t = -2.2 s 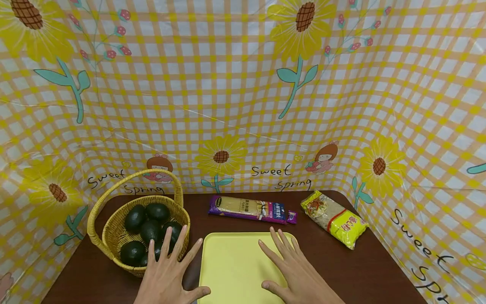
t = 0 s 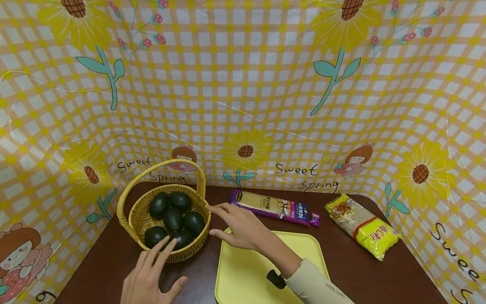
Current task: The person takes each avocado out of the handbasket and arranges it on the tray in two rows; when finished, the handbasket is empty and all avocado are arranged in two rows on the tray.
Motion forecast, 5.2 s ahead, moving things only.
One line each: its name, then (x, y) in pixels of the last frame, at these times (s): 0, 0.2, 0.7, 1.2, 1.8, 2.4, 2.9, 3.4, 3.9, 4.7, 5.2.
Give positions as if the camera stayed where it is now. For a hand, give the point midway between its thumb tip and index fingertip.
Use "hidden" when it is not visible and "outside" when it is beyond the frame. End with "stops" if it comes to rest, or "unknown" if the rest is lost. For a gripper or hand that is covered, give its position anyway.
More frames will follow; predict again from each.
dark green avocado: (194, 223) (194, 223) (194, 223) (194, 223) (191, 223) (191, 226) (192, 226) (194, 220) (201, 213) (221, 211) (227, 215)
left hand: (200, 253) (193, 253) (180, 251) (176, 249) stops
right hand: (222, 218) (216, 216) (204, 216) (201, 221) (201, 224) (204, 227) (205, 227) (205, 220) (210, 213) (229, 210) (236, 215)

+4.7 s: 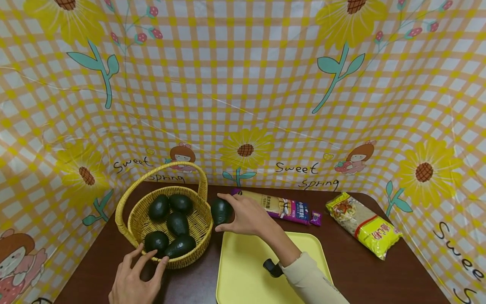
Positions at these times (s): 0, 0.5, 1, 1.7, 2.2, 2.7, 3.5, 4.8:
dark green avocado: (221, 212) (228, 217) (231, 229) (232, 236) stops
right hand: (229, 211) (237, 216) (240, 227) (241, 234) (241, 235) (238, 229) (221, 223) (196, 237)

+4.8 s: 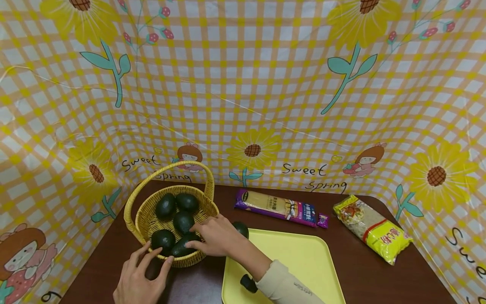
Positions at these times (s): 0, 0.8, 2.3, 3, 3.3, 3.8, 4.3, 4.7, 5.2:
dark green avocado: (185, 246) (184, 244) (188, 237) (193, 232) (197, 230) (208, 226) (220, 222) (230, 222) (239, 222)
right hand: (202, 237) (193, 240) (198, 237) (203, 230) (206, 227) (216, 224) (228, 220) (238, 219) (247, 220)

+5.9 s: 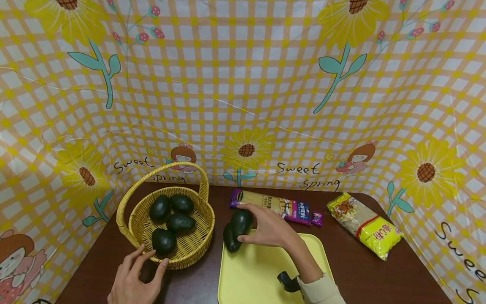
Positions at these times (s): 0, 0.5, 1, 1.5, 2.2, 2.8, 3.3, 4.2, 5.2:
dark green avocado: (241, 222) (248, 224) (253, 228) (255, 234) (255, 237) (260, 238) (262, 237) stops
right hand: (251, 220) (257, 222) (262, 225) (263, 231) (263, 234) (263, 234) (264, 233) (254, 225) (219, 227)

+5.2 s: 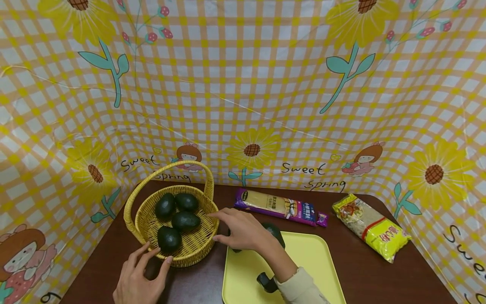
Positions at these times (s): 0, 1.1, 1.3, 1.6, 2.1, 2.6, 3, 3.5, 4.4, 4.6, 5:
right hand: (224, 225) (202, 229) (199, 230) (195, 231) (186, 235) (182, 238) (179, 238) (178, 240) (179, 239) (181, 238) (185, 234)

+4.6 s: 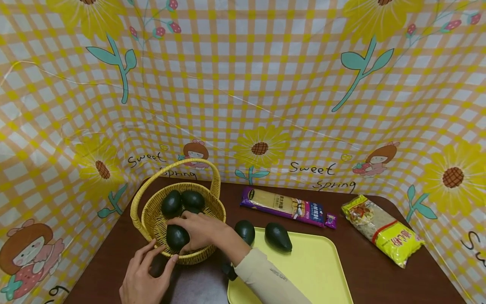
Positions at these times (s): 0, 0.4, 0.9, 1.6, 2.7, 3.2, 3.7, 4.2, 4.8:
dark green avocado: (178, 238) (183, 234) (193, 227) (219, 221) (254, 220) (272, 219) (288, 221) (300, 226) (305, 235)
right hand: (187, 236) (191, 233) (203, 229) (226, 222) (262, 218) (279, 219) (295, 221) (309, 225) (313, 234)

